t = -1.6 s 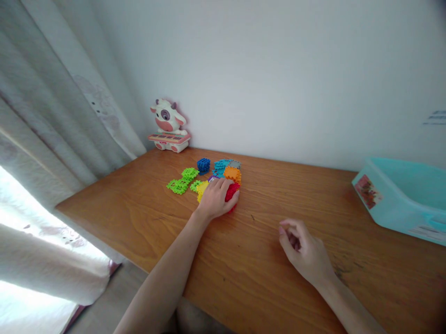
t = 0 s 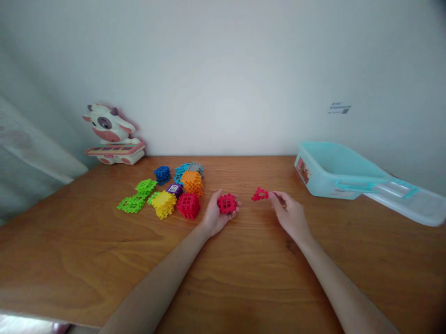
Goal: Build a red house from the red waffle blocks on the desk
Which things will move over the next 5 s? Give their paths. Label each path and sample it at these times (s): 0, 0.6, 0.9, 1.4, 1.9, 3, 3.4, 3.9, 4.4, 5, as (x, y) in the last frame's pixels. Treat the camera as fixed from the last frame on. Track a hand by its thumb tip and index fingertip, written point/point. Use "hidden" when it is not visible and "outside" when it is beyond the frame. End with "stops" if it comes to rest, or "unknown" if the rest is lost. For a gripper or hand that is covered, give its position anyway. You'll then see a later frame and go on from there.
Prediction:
red triangular waffle block: (260, 195) (272, 198) stops
red square waffle block: (227, 204) (230, 212) (234, 215) (243, 211) (251, 208) (255, 205) (255, 207) (262, 198) (262, 196) (253, 205)
red square waffle block: hidden hidden hidden (232, 206) (227, 208) (227, 206) (227, 207) (225, 204) (227, 207) (235, 216)
red square waffle block: hidden hidden hidden hidden (238, 208) (240, 206) (240, 208) (240, 202) (242, 203) (245, 220)
left hand: (223, 190)/(235, 197) (229, 200)/(235, 198) (234, 198)/(239, 200) (238, 205)/(241, 203) (238, 200)/(243, 204) (240, 205)/(239, 203) (240, 206)/(241, 204) (236, 201)/(234, 199) (238, 207)/(237, 202) (240, 220)/(247, 216)
right hand: (270, 192)/(268, 194) (268, 198)/(273, 192) (233, 226)/(234, 207) (242, 218)/(245, 200) (242, 211)/(245, 208) (249, 205)/(249, 207) (247, 206)/(248, 208) (267, 194)/(269, 208) (260, 198)/(259, 201) (248, 208)/(249, 199)

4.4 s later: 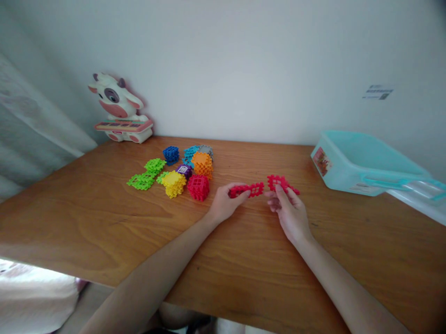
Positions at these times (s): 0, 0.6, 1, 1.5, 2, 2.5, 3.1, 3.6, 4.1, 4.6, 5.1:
red square waffle block: (277, 184) (265, 192) (262, 193) (261, 193) (260, 194) (263, 188) (271, 196) (264, 202) stops
red square waffle block: (238, 192) (245, 202) (248, 204) (250, 205) (255, 209) (253, 204) (247, 199) stops
red square waffle block: (256, 189) (257, 206) (256, 208) (257, 211) (255, 216) stops
left hand: (250, 193)/(249, 188) (250, 206)/(258, 203) (257, 214)/(258, 196) (263, 221)/(256, 199) (254, 233)/(256, 204) (248, 207)/(245, 207) (248, 202)/(240, 207) stops
right hand: (276, 185)/(273, 189) (260, 195)/(261, 186) (258, 200)/(258, 187) (260, 199)/(259, 188) (262, 200)/(257, 191) (266, 199)/(261, 187) (267, 195)/(266, 195) (263, 201)/(264, 210) (257, 207)/(265, 214) stops

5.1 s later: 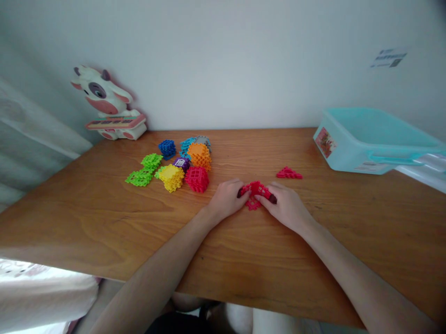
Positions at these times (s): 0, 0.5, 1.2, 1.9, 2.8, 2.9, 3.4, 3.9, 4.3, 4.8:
stack of red waffle blocks: (197, 177) (197, 177) (197, 177) (197, 177) (197, 177) (199, 177) (208, 177) (219, 177) (228, 177) (228, 182)
left hand: (249, 191)/(242, 197) (247, 192)/(248, 191) (253, 210)/(251, 194) (253, 205)/(256, 189) (238, 174)/(226, 165) (225, 169)/(212, 163) (211, 173)/(198, 169) (206, 172)/(198, 168) (235, 185)/(229, 176) (242, 181)/(226, 173)
right hand: (258, 194)/(265, 202) (250, 207)/(255, 188) (256, 205)/(258, 180) (255, 205)/(255, 184) (253, 197)/(257, 174) stops

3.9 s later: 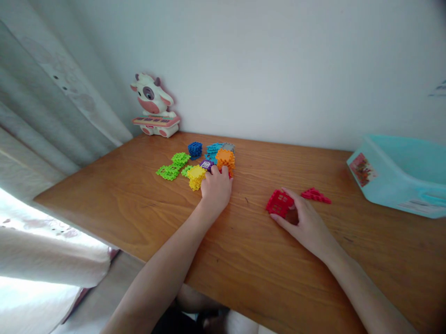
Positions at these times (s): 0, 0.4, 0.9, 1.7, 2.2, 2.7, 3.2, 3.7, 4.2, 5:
red square waffle block: hidden hidden hidden (253, 189) (282, 205) (309, 190) (291, 205) (289, 208) (290, 210) (292, 212)
stack of red waffle blocks: (240, 185) (250, 187) (250, 192) stops
left hand: (230, 178)/(222, 173) (257, 197)/(251, 186) (266, 194)/(249, 182) (259, 194)/(253, 183) (285, 219)/(281, 200) (276, 217)/(284, 210) (286, 224)/(281, 193) (287, 222)/(284, 196) (289, 223)/(291, 198) (291, 223)/(298, 202)
right hand: (274, 213)/(281, 189) (275, 212)/(282, 189) (275, 212)/(282, 188) (272, 212)/(288, 185) (292, 209)/(287, 207) (312, 188)/(312, 181) (297, 196)/(293, 194) (293, 198)/(290, 194) (293, 198)/(289, 198) (292, 196)/(290, 199)

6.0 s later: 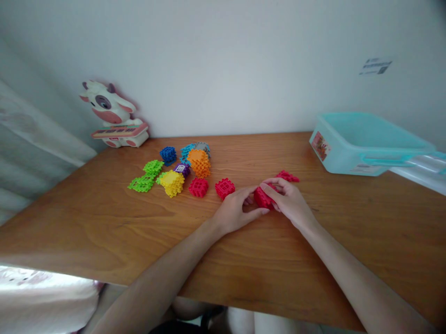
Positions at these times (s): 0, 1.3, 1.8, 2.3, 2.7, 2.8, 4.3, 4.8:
red square waffle block: (263, 197) (262, 193) (261, 186) (259, 188) (260, 195) (260, 199) (263, 204) (263, 204)
stack of red waffle blocks: (224, 188) (224, 188) (224, 188) (226, 185) (238, 187) (240, 189) (226, 189) (226, 189)
red square waffle block: hidden hidden hidden hidden (242, 184) (245, 186) (266, 197) (289, 180)
left hand: (268, 212)/(266, 191) (252, 188)/(256, 185) (236, 188)/(226, 175) (235, 187)/(229, 179) (247, 192)/(241, 175) (250, 195)/(246, 177) (259, 204)/(260, 189) (261, 211)/(260, 187)
right hand: (259, 183)/(262, 185) (254, 197)/(261, 188) (258, 190)/(264, 178) (255, 194)/(263, 178) (261, 198)/(264, 176) (262, 201)/(264, 181) (276, 200)/(269, 196) (291, 179)/(296, 179)

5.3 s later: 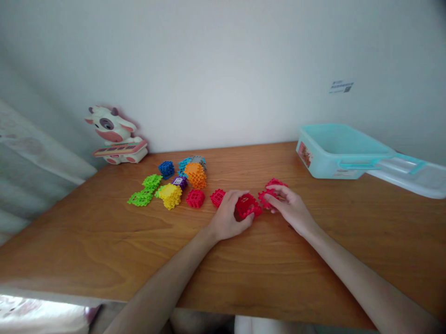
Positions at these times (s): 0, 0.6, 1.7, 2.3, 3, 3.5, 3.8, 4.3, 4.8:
red square waffle block: (248, 212) (252, 218) (239, 211) stops
red square waffle block: (268, 199) (269, 215) (266, 218) (257, 218) stops
red square waffle block: hidden hidden hidden hidden (244, 213) (265, 199) (268, 193) (268, 192) (283, 194)
left hand: (251, 215)/(249, 194) (251, 228)/(254, 200) (247, 235)/(250, 194) (225, 197)/(222, 186) (248, 230)/(245, 210) (248, 216)/(247, 196) (248, 218)/(241, 200) (249, 222)/(240, 211) (247, 221)/(242, 204)
right hand: (263, 194)/(265, 189) (266, 226)/(262, 202) (262, 228)/(260, 214) (259, 227)/(259, 217) (261, 218)/(252, 208) (270, 201)/(266, 198) (271, 198)/(268, 193) (274, 196)/(266, 191) (282, 191)/(281, 182)

